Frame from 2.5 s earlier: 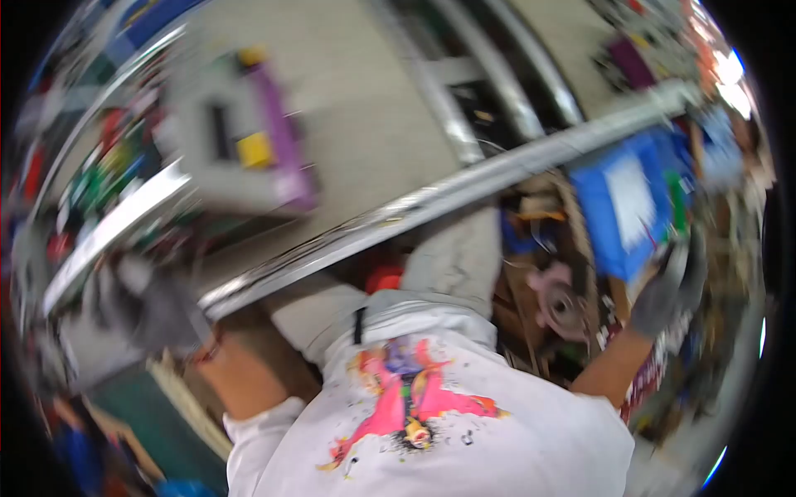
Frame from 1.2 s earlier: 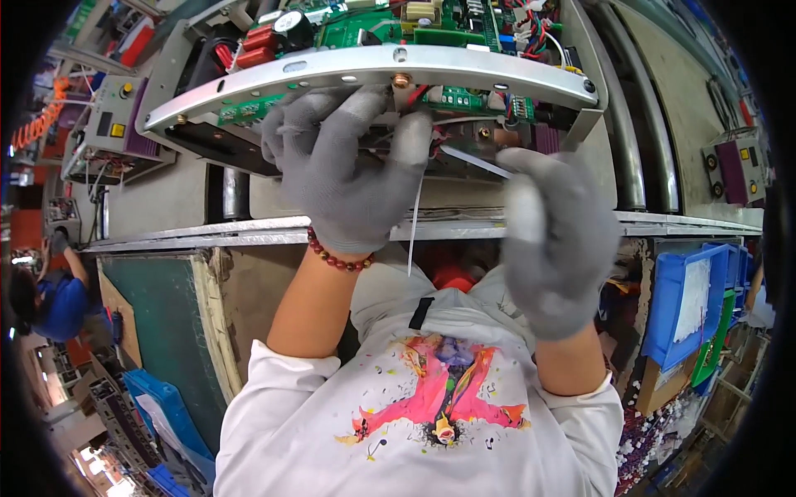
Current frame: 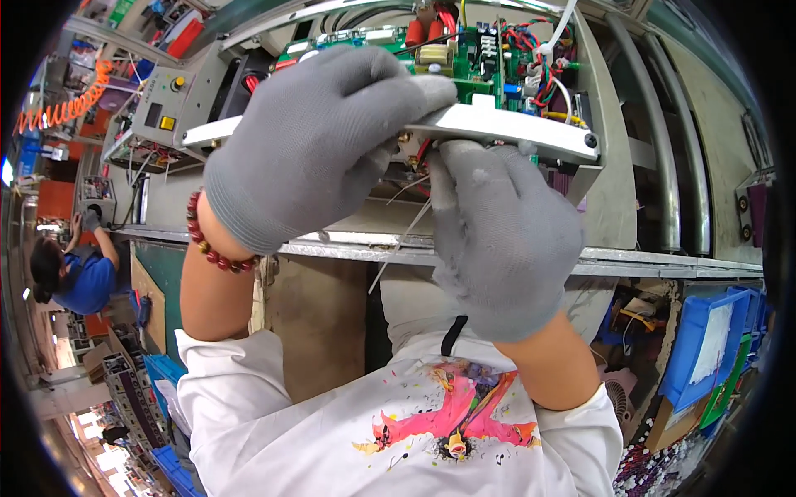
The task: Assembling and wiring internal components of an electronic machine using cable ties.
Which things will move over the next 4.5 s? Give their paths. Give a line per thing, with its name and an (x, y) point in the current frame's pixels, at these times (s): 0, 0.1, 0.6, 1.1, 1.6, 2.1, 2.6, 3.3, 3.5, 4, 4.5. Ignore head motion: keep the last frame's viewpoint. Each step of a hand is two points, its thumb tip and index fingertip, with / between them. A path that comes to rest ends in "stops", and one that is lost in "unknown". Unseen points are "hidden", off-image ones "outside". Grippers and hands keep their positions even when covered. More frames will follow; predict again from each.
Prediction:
thin white cable tie: (410, 186) (411, 186) (416, 179) (421, 173) (420, 171) (424, 174) (422, 170) (463, 169) (469, 169) (476, 170) (445, 175)
left hand: (361, 127)/(443, 89) (360, 123)/(443, 82) (347, 124)/(442, 74) (401, 162)/(368, 129) (330, 137)/(336, 118) (333, 150)/(288, 129) (336, 128)/(324, 121) (403, 199)/(402, 182) (401, 189)/(403, 173) (425, 197)/(427, 179) (412, 220)/(437, 200)
right hand: (445, 186)/(454, 157) (445, 183)/(449, 157) (470, 175)/(470, 167) (477, 171)/(475, 164) (465, 161)/(461, 144) (463, 159)/(460, 146) (458, 151)/(459, 140) (477, 181)/(472, 163) (472, 184)/(473, 160) (471, 199)/(471, 166) (463, 221)/(462, 208)

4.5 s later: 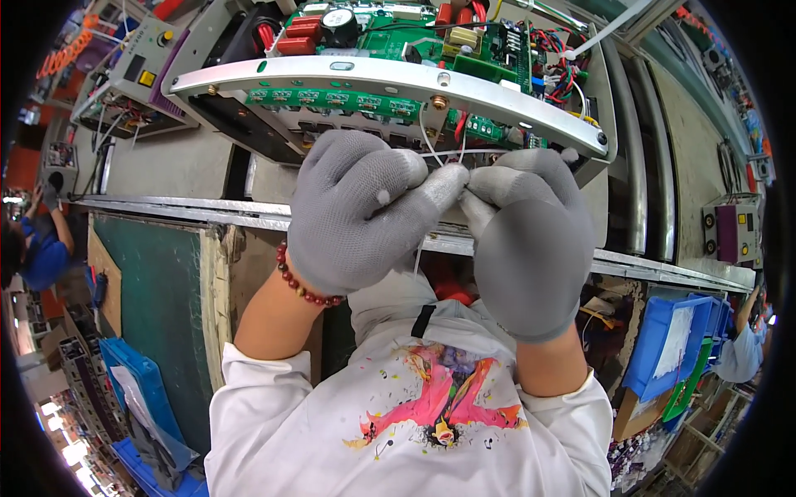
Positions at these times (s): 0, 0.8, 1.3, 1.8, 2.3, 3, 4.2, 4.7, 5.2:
grey pallet board: (448, 205) (448, 205) (448, 205) (448, 205) (454, 197) (464, 189) (405, 147) (377, 140) (388, 143)
thin white cable tie: (448, 155) (400, 156) (373, 162) (471, 145) (471, 145) hidden hidden hidden hidden
left hand: (414, 195)/(451, 174) (411, 146)/(397, 119) (410, 147)/(393, 123) (382, 178)/(355, 149) (323, 139)/(248, 134) (306, 194)/(265, 180) (474, 236)/(457, 186) (281, 165)/(234, 166) (331, 140)/(313, 121)
right hand: (471, 199)/(477, 184) (409, 186)/(432, 192) (388, 201)/(404, 194) (565, 236)/(556, 230) (592, 194)/(595, 184) (539, 185)/(541, 152) (487, 168)/(480, 131) (466, 163)/(458, 128) (464, 182)/(466, 149)

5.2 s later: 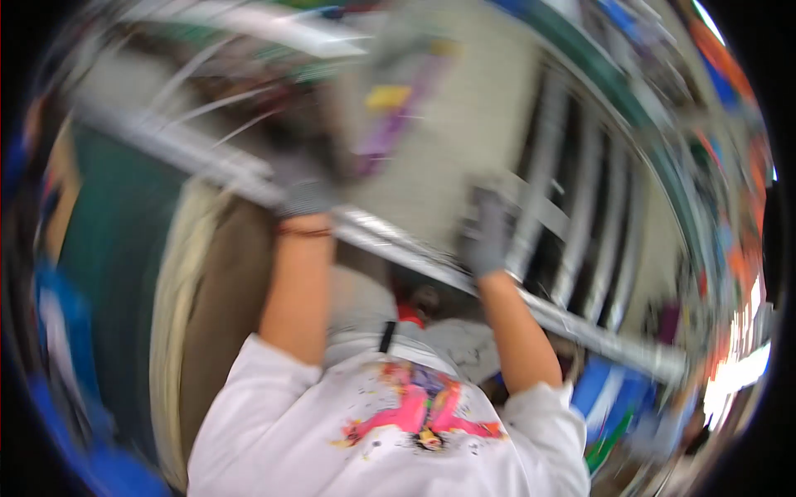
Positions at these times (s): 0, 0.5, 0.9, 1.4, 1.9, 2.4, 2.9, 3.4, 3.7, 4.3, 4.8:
open grey and purple welding machine: (672, 326) (672, 326) (684, 322) (685, 322) (651, 267) (648, 254) (614, 248) (625, 273) (629, 267) (601, 242) (614, 240)
grey pallet board: (417, 162) (484, 116) stops
grey pallet board: (659, 273) (659, 273) (660, 273) (631, 264) (560, 267) (528, 272) stops
left hand: (356, 135)/(340, 109) (265, 179)/(237, 150) (431, 299)/(447, 277) (582, 293)/(593, 276) (505, 280)/(527, 240) (589, 269)/(601, 216) (497, 180)/(513, 136) (565, 276)/(579, 236) (604, 274)/(594, 222) (568, 250)/(570, 240) (592, 292)/(607, 244)
right hand: (461, 218)/(470, 189) (634, 246)/(633, 252) (621, 293)/(616, 304) (559, 276)/(572, 269) (541, 305)/(548, 291) (643, 270)/(641, 264) (587, 286)/(586, 285) (594, 403)/(599, 404) (594, 405)/(593, 407) (626, 431)/(626, 427) (626, 370)/(631, 346)

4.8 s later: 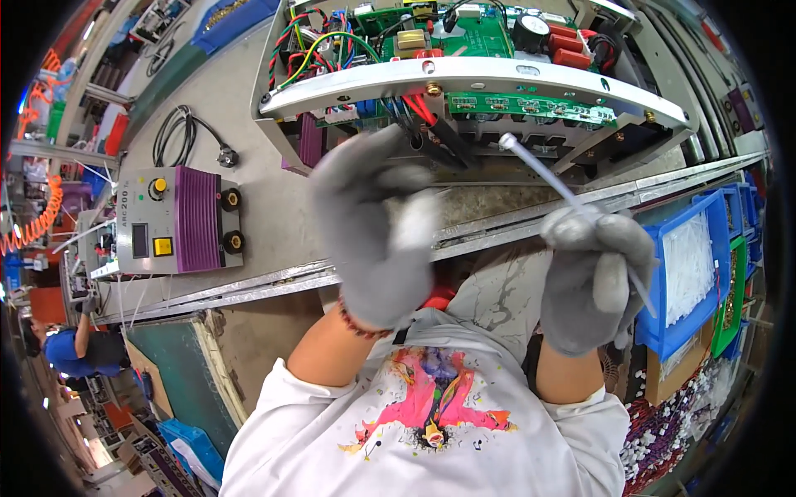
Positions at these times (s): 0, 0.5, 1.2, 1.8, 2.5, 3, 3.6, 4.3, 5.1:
long wide white cable tie: (566, 196) (408, 248) (405, 115) (390, 109) (418, 109) (439, 109) (445, 138) (433, 141) (435, 129)
left hand: (429, 201)/(369, 138) (382, 280)/(383, 260) (395, 131)/(388, 120) (381, 134)/(368, 117) (479, 145)/(444, 110) (426, 132)/(417, 120) (405, 141)/(395, 115) (411, 157)/(401, 126) (398, 145)/(398, 129)
right hand: (620, 270)/(601, 221) (458, 241)/(441, 224) (605, 106)/(591, 19) (479, 100)/(425, 61) (455, 57)/(401, 35) (486, 103)/(428, 77) (448, 139)/(431, 121) (467, 133)/(444, 124) (470, 131)/(450, 121)

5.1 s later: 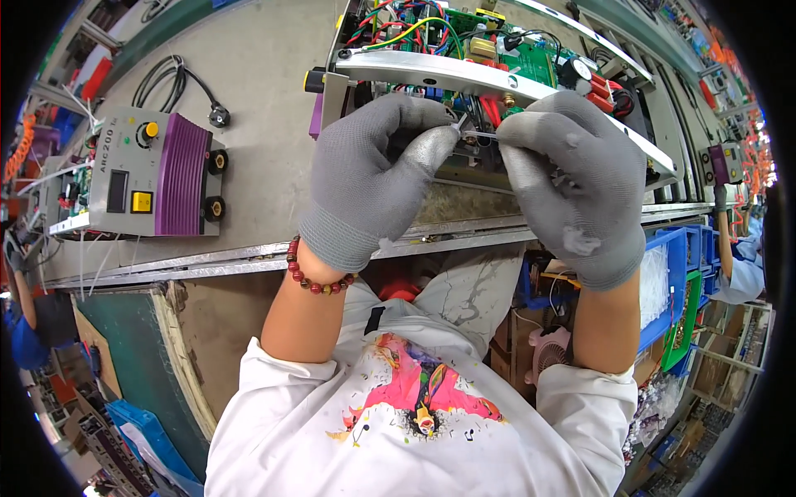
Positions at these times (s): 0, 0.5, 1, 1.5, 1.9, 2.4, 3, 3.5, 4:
long wide white cable tie: (476, 133) (472, 137) (497, 140) (513, 133) (542, 115) hidden hidden (461, 149) (461, 149)
left hand: (446, 140)/(445, 124) (461, 146)/(454, 132) (475, 187)/(490, 141) (492, 158)/(574, 90) (461, 141)/(500, 67) (460, 119)/(472, 88) (460, 110)/(459, 63) (422, 270)/(425, 244) (516, 182)/(449, 118)
right hand: (519, 144)/(512, 132) (500, 147)/(489, 129) (495, 169)/(501, 144) (536, 141)/(543, 141) (577, 144)/(575, 148) (503, 155)/(496, 145) (431, 154)/(435, 138) (620, 365)/(622, 359) (632, 366)/(636, 353)

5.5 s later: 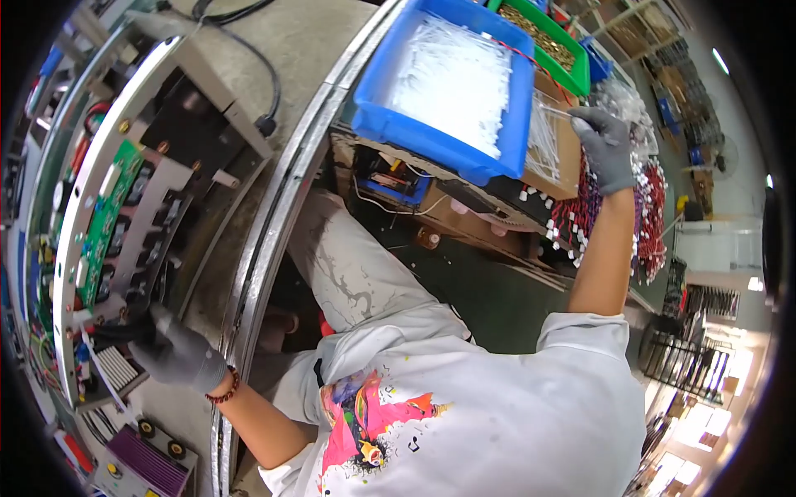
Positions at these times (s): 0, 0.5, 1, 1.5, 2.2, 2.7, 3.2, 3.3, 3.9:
thin white cable tie: (556, 111) (552, 141) (176, 276) (169, 262) (157, 258) (180, 271) (179, 264) (181, 266) (176, 301)
left hand: (152, 305)/(134, 312) (167, 306)/(141, 313) (184, 293)/(159, 322) (186, 285)/(166, 302) (190, 286)/(169, 302) (191, 305)/(161, 311) (171, 296)/(167, 284) (173, 297)/(167, 287) (190, 319)/(188, 310)
right hand: (576, 125)/(571, 113) (522, 140)/(520, 108) (160, 287)/(148, 279) (166, 267)/(159, 259) (163, 264)/(148, 252) (173, 274)/(157, 261) (180, 270)/(163, 270) (177, 272)/(163, 271) (181, 300)/(177, 292)

